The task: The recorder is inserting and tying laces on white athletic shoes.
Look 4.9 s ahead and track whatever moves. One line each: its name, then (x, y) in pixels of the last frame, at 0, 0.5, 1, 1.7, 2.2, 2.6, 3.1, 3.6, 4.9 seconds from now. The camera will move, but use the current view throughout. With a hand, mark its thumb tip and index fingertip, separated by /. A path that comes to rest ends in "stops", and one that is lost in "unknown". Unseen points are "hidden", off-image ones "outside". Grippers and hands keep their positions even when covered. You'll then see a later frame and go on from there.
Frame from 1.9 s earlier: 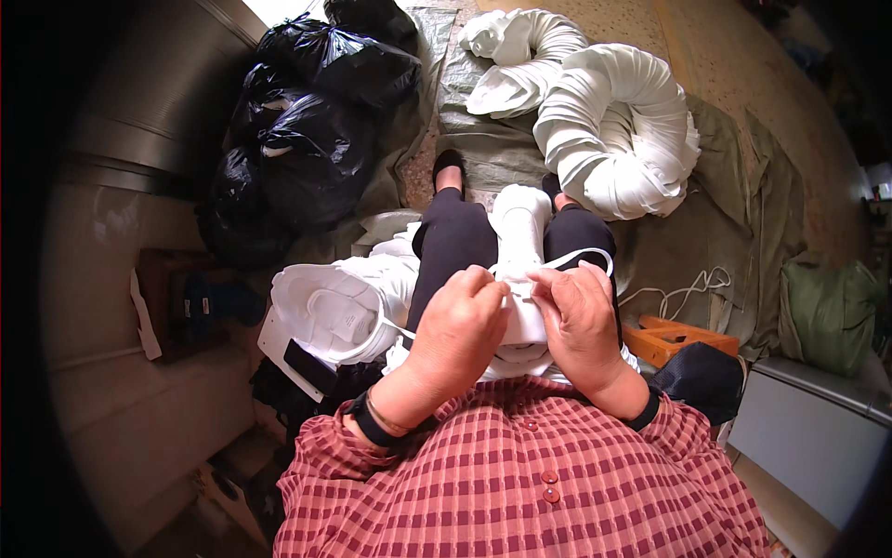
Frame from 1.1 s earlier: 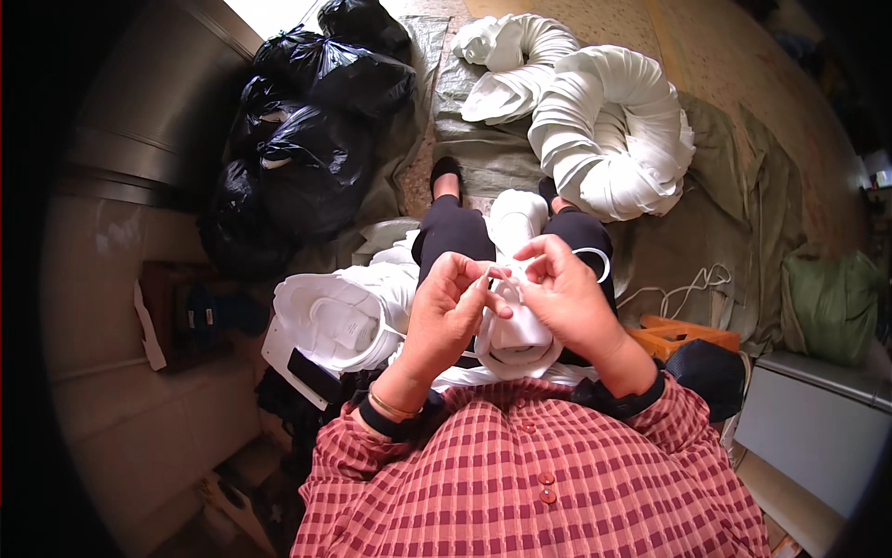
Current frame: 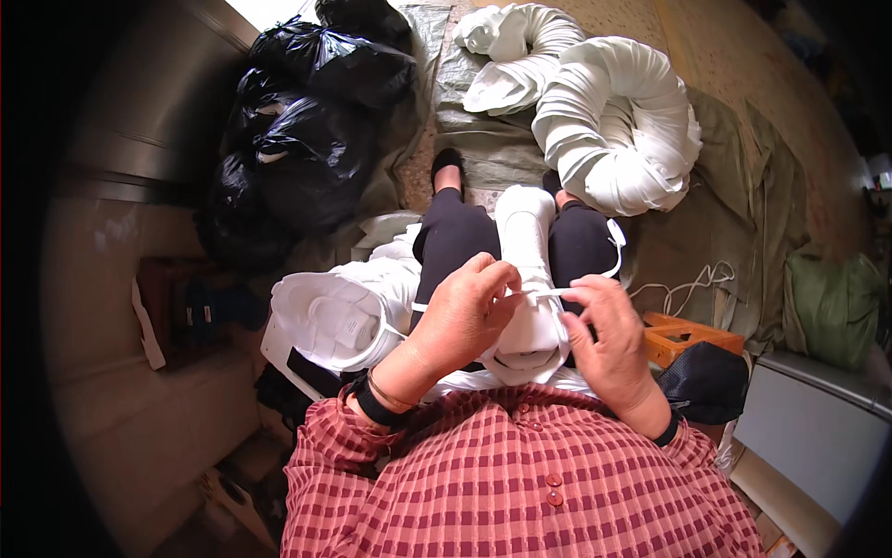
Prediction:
flat white shoelace: (537, 293) (535, 291) (530, 286) (532, 278) (528, 277) (536, 280) (530, 283) (538, 293) (533, 278)
left hand: (511, 297)/(511, 288) (516, 303)/(510, 295) (506, 286)/(509, 274) (510, 283)/(505, 275) (512, 284)/(507, 272) (509, 285)/(507, 274) (521, 286)/(506, 284) (505, 291)/(502, 279) (527, 284)/(515, 290)
right hand: (571, 310)/(577, 296) (550, 285)/(553, 271) (548, 293)/(554, 280) (541, 270)/(545, 264) (541, 270)/(546, 262) (541, 268)/(544, 261) (541, 276)/(542, 263) (553, 299)/(552, 301) (541, 283)/(539, 279)

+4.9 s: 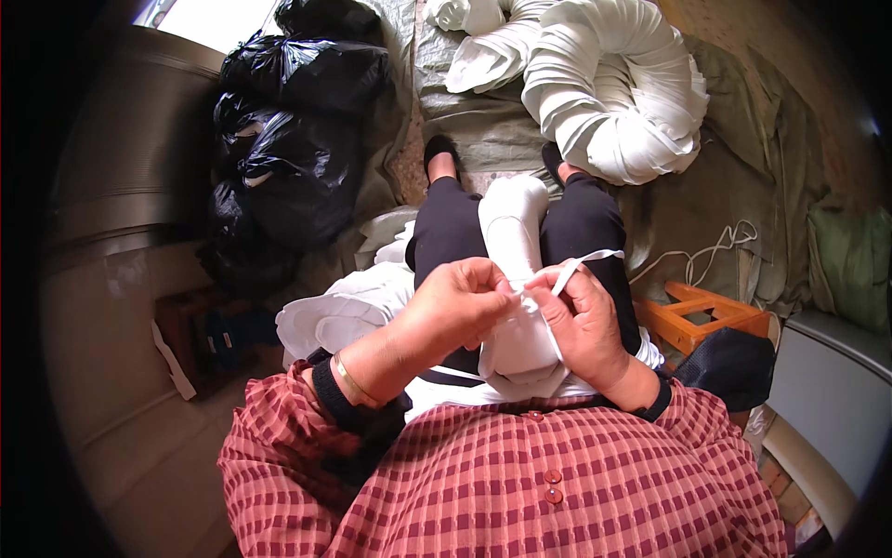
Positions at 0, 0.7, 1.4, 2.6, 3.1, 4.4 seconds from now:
flat white shoelace: (527, 286) (517, 298) (517, 306) (524, 318) (527, 300) (529, 309)
left hand: (521, 294)/(509, 300) (494, 310)/(492, 294) (498, 326)/(500, 304) (464, 352)/(468, 336) (502, 329)/(506, 312) (400, 340)/(401, 327)
right hand: (536, 291)/(534, 286) (539, 291)/(545, 279) (533, 307)/(555, 292) (631, 279)/(611, 307) (545, 292)/(546, 285) (768, 246)/(748, 249)

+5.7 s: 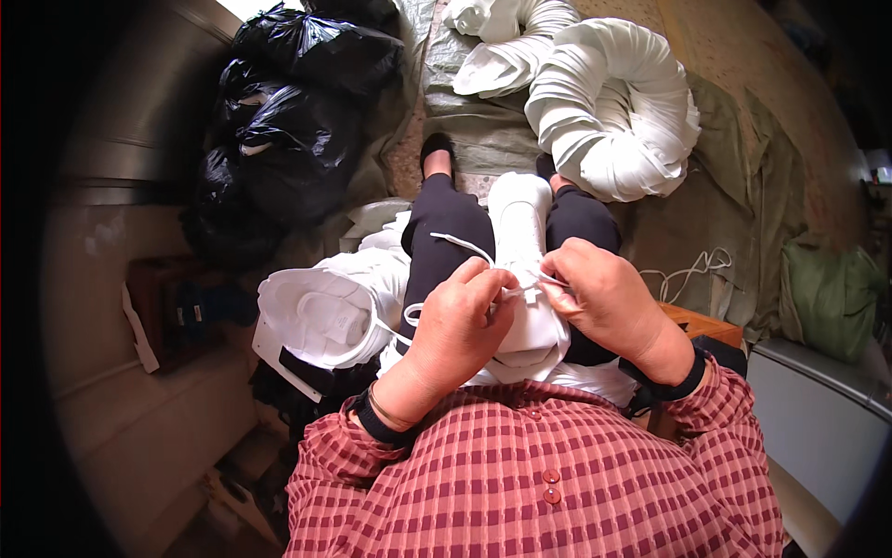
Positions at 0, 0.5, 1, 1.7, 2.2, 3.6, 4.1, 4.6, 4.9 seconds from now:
flat white shoelace: (527, 283) (529, 267) (525, 293) (520, 293) (522, 293) (528, 288) (523, 285) (534, 290) (536, 299)
left hand: (506, 304)/(509, 289) (500, 289)/(503, 282) (437, 255)/(445, 250) (230, 275)/(236, 260) (468, 318)/(480, 298) (493, 303)/(482, 309) (485, 314)/(480, 300) (484, 326)/(491, 299) (557, 358)/(561, 360)
right hand: (550, 290)/(551, 271) (543, 271)/(547, 259) (585, 252)/(575, 265) (808, 245)/(800, 234) (580, 305)/(578, 294) (562, 319)/(566, 290) (560, 324)/(552, 298) (552, 398)/(551, 395) (576, 298)/(564, 284)

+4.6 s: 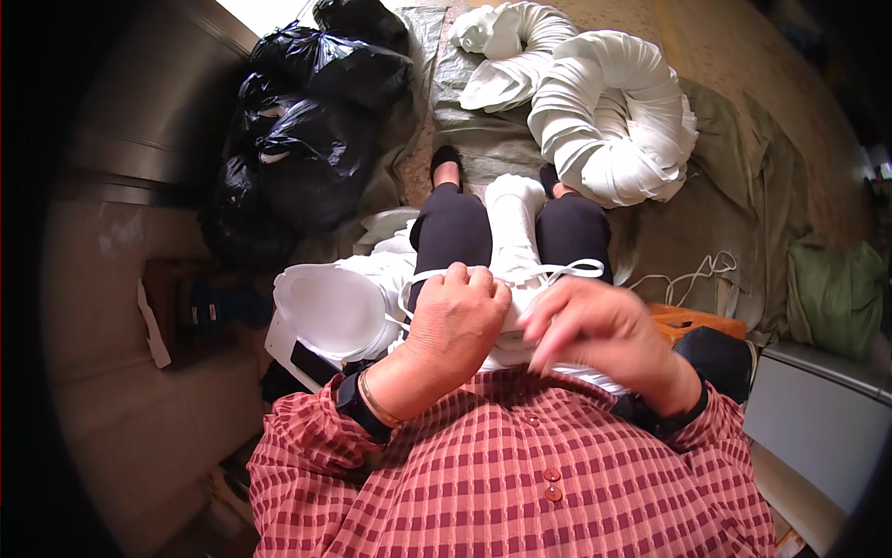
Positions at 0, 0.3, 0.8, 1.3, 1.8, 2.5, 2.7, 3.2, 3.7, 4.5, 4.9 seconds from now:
flat white shoelace: (527, 273) (525, 276) (522, 290) (510, 305) (373, 376) (530, 308) (540, 343) (544, 307) (544, 305) (545, 300) (540, 316)
left hand: (484, 314)/(491, 289) (545, 329)/(547, 328) (513, 300)/(513, 299) (416, 308)/(429, 307) (141, 450)/(129, 430) (528, 359)/(558, 329) (536, 361)/(559, 336) (535, 362)/(549, 333) (535, 351)/(554, 323) (529, 351)/(547, 330) (534, 384)/(533, 372)
right hand: (542, 368)/(540, 363) (564, 278)/(554, 265) (524, 298)/(533, 264) (529, 329)/(554, 300) (530, 321)/(535, 283) (555, 394)/(541, 386) (587, 299)/(574, 289) (558, 301)/(559, 289) (555, 292)/(556, 282) (557, 296)/(552, 299) (530, 271)/(552, 253)

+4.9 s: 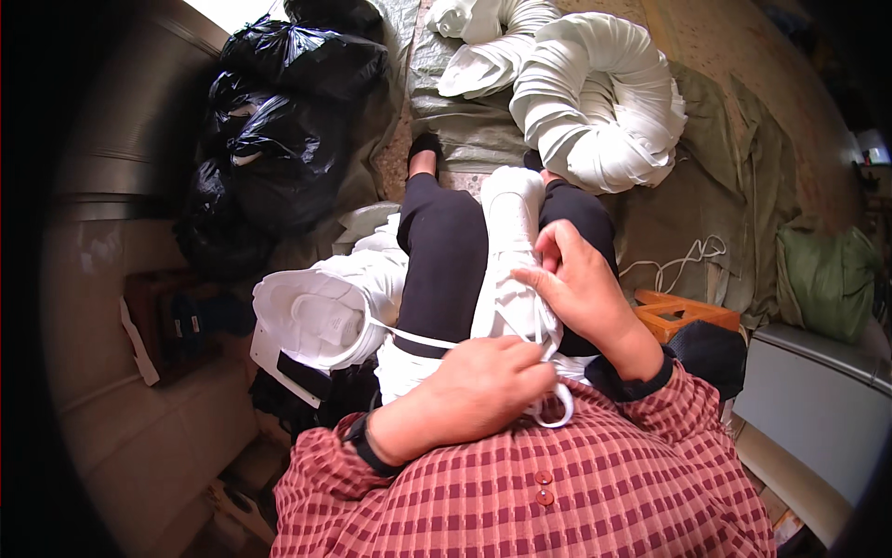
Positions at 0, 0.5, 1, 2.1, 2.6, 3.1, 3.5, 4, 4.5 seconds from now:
flat white shoelace: (532, 321) (601, 306) (572, 294) (513, 301) (513, 302) (513, 302) (511, 300) (523, 294) (518, 295)
left hand: (529, 391)/(528, 381) (556, 335)/(588, 295) (568, 371)/(572, 351) (457, 323)/(470, 312) (449, 327)/(459, 320) (455, 321)/(464, 319) (468, 310)/(459, 311) (489, 318)/(479, 314) (483, 320)/(480, 308)
right hand: (519, 271)/(543, 251) (550, 319)/(532, 295) (713, 278)/(696, 299) (573, 315)/(563, 302) (560, 320)/(553, 306) (557, 317)/(554, 307) (556, 317)/(552, 307) (556, 316)/(563, 288) (557, 309)/(546, 285)

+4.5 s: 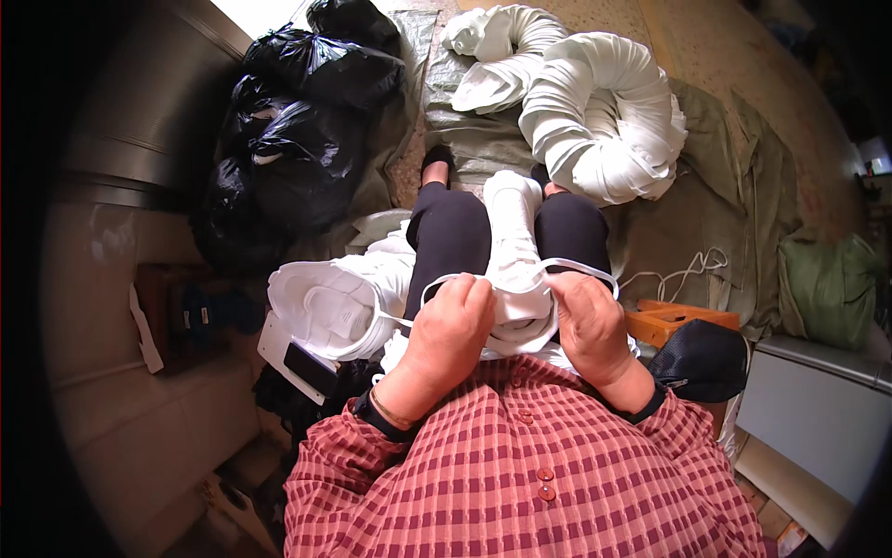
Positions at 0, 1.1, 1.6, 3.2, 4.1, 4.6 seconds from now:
flat white shoelace: (523, 286) (525, 293) (448, 383) (517, 301) (524, 298) (525, 299)
left hand: (489, 309)/(487, 297) (515, 302)/(512, 297) (330, 473)/(329, 466) (451, 331)/(459, 318) (478, 312)/(475, 312) (484, 312)/(471, 315)
right hand: (559, 300)/(549, 276) (529, 300)/(532, 266) (526, 322)/(513, 242) (587, 313)/(575, 294) (573, 298)/(567, 299) (564, 299)/(566, 298)

